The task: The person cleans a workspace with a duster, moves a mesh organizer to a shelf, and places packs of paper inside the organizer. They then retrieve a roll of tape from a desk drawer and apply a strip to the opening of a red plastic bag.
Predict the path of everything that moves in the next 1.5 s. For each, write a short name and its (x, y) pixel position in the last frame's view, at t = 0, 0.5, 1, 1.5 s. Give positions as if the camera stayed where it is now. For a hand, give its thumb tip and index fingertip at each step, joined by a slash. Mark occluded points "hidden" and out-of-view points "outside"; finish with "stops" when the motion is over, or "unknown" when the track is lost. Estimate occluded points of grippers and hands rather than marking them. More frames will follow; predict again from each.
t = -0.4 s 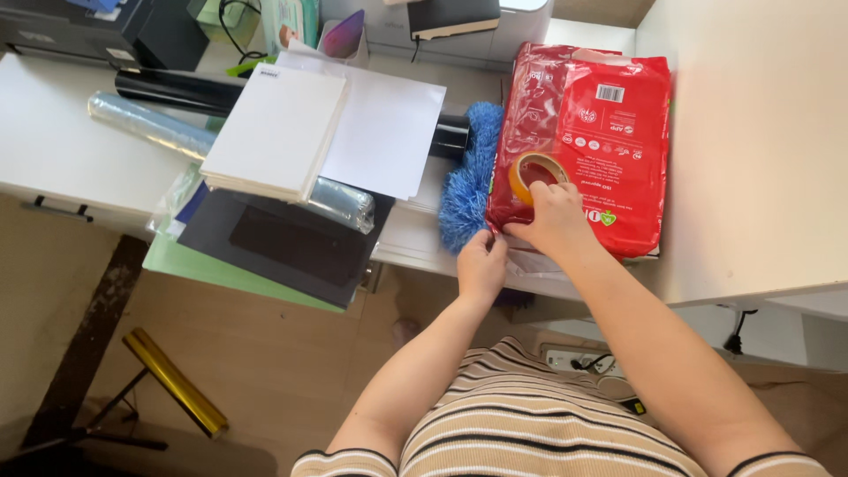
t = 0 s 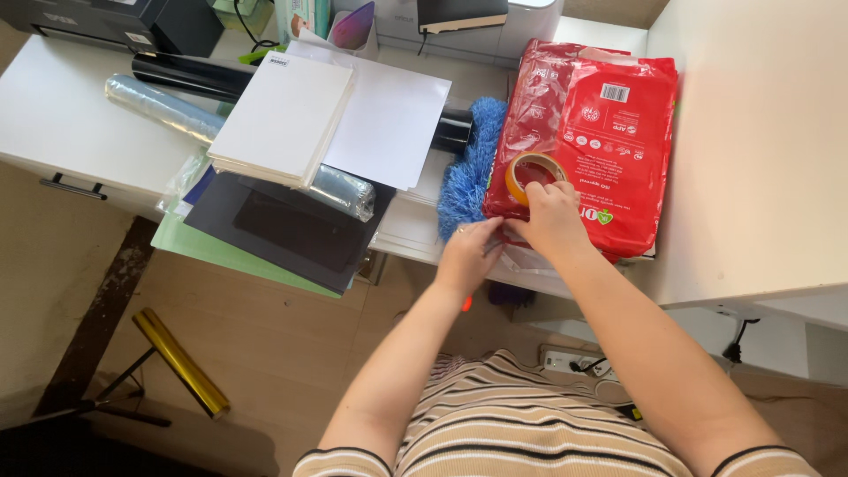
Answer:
roll of yellowish tape: (535, 178) (586, 207) (608, 215) (601, 223)
left hand: (502, 248)/(501, 226) (501, 227)/(496, 224) stops
right hand: (511, 232)/(534, 209) (561, 247)/(591, 230) (576, 262)/(607, 240) (581, 259)/(602, 246)

